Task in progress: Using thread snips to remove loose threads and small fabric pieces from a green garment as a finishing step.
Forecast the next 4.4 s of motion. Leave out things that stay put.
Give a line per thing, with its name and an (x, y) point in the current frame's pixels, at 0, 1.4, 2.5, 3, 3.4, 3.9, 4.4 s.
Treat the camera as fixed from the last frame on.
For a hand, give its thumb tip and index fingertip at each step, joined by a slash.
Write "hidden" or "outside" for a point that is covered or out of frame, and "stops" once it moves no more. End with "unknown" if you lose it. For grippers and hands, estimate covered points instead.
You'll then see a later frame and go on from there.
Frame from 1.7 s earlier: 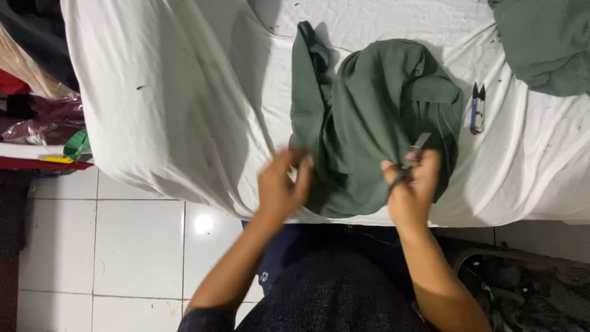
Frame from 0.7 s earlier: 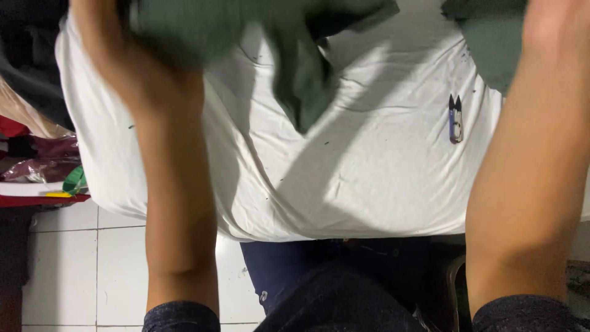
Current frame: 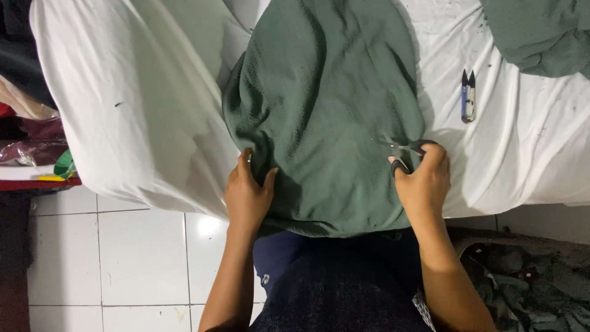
green textured shirt: (324, 115) (302, 4) (345, 100) (347, 97) (349, 102) (342, 109) (340, 124)
small black-handled scissors: (402, 152) hidden (425, 146) (389, 122) (411, 187) (442, 152) (428, 180)
left hand: (272, 171)/(245, 153) (64, 29)/outside (313, 145)/(312, 135) (321, 166)/(316, 172) (314, 198)/(304, 190) (321, 194)/(316, 196) (312, 212)/(304, 207)

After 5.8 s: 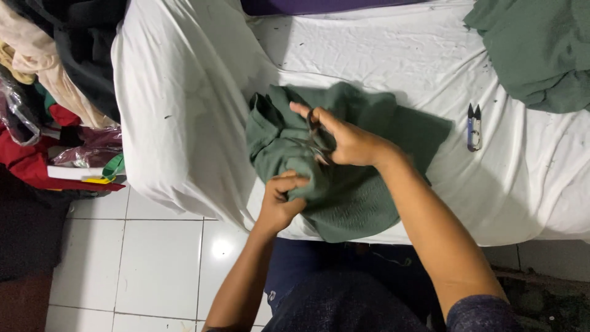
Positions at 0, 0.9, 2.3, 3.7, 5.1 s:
green textured shirt: (346, 175) (431, 195) (356, 125) stops
small black-handled scissors: (315, 140) outside (444, 202) (351, 180) (360, 184)
left hand: (304, 199)/(309, 189) (267, 204)/(269, 186) (303, 206)/(290, 199) (293, 180)/(292, 172) (276, 147)/(271, 141)
right hand: (313, 162)/(305, 127) (588, 202)/outside (428, 198)/(447, 190) (348, 177)/(356, 172) (361, 181)/(368, 177)

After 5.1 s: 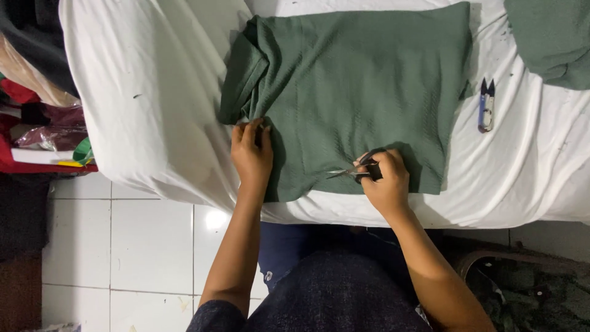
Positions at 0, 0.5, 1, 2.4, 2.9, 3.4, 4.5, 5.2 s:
small black-handled scissors: (358, 170) (355, 171) (358, 178) (339, 234) (424, 184) (413, 187) (406, 186) (361, 197)
left hand: (265, 129)/(260, 122) (290, 203)/(285, 206) (277, 166)/(269, 158) (260, 178)/(256, 172) (302, 194)/(290, 177) (245, 177)/(245, 173) (309, 167)/(318, 150) (305, 195)/(325, 181)
right hand: (358, 165)/(367, 163) (356, 161)/(367, 167) (350, 167)/(361, 169) (328, 226)/(337, 220) (410, 179)/(431, 173) (395, 186)/(425, 183) (402, 171)/(416, 173) (356, 186)/(363, 181)

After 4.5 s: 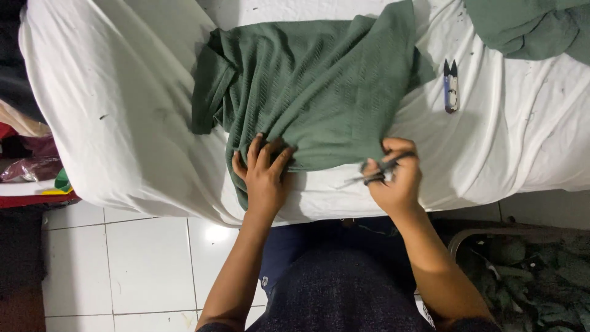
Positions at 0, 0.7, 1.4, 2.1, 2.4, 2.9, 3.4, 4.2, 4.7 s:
green textured shirt: (309, 97) (311, 100) (314, 101) (310, 111) (324, 111) (332, 108) (354, 107) stops
small black-handled scissors: (378, 172) (339, 188) (395, 161) (383, 135) (388, 143) (352, 142) (428, 113) (378, 128) (392, 119)
left hand: (284, 165)/(290, 148) (284, 193)/(301, 176) (324, 181)/(323, 180) (216, 118)/(198, 107) (263, 118)/(266, 117) (265, 160)/(242, 141) (363, 208)/(362, 177) (322, 151)/(320, 124) (324, 152)/(321, 133)
right hand: (373, 158)/(386, 157) (333, 178)/(338, 172) (381, 161)/(401, 152) (375, 137)/(395, 129) (378, 136)/(395, 136) (332, 143)/(352, 128) (416, 119)/(441, 108) (371, 131)/(392, 117) (372, 123)/(409, 106)

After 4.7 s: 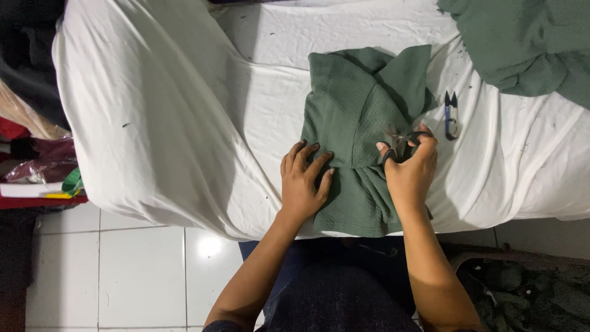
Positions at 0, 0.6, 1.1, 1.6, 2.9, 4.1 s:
green textured shirt: (364, 134) (361, 134) (349, 135) (318, 129) (334, 150) (325, 151)
small black-handled scissors: (399, 143) (419, 126) (414, 80) (354, 96) (374, 150) (368, 172)
left hand: (334, 171)/(331, 152) (312, 160)/(307, 144) (313, 176)/(307, 148) (356, 188)/(341, 147) (298, 186)/(290, 159) (319, 187)/(308, 162)
right hand: (380, 145)/(415, 132) (398, 122)/(427, 123) (395, 95)/(422, 85) (342, 112)/(358, 95) (354, 158)/(378, 143) (362, 172)/(370, 165)

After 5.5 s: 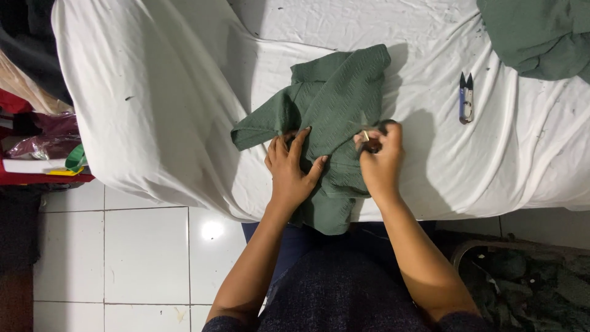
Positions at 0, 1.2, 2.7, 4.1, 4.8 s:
green textured shirt: (332, 134) (329, 135) (345, 176) (366, 170) (368, 105)
small black-handled scissors: (369, 137) (372, 158) (443, 150) (447, 149) (466, 69)
left hand: (325, 158)/(307, 128) (311, 154)/(305, 138) (282, 196)/(277, 194) (310, 192)/(305, 212) (301, 117)/(293, 102)
right hand: (355, 136)/(372, 130) (358, 157)/(368, 152) (423, 157)/(441, 149) (427, 156)/(452, 150) (428, 71)/(477, 48)

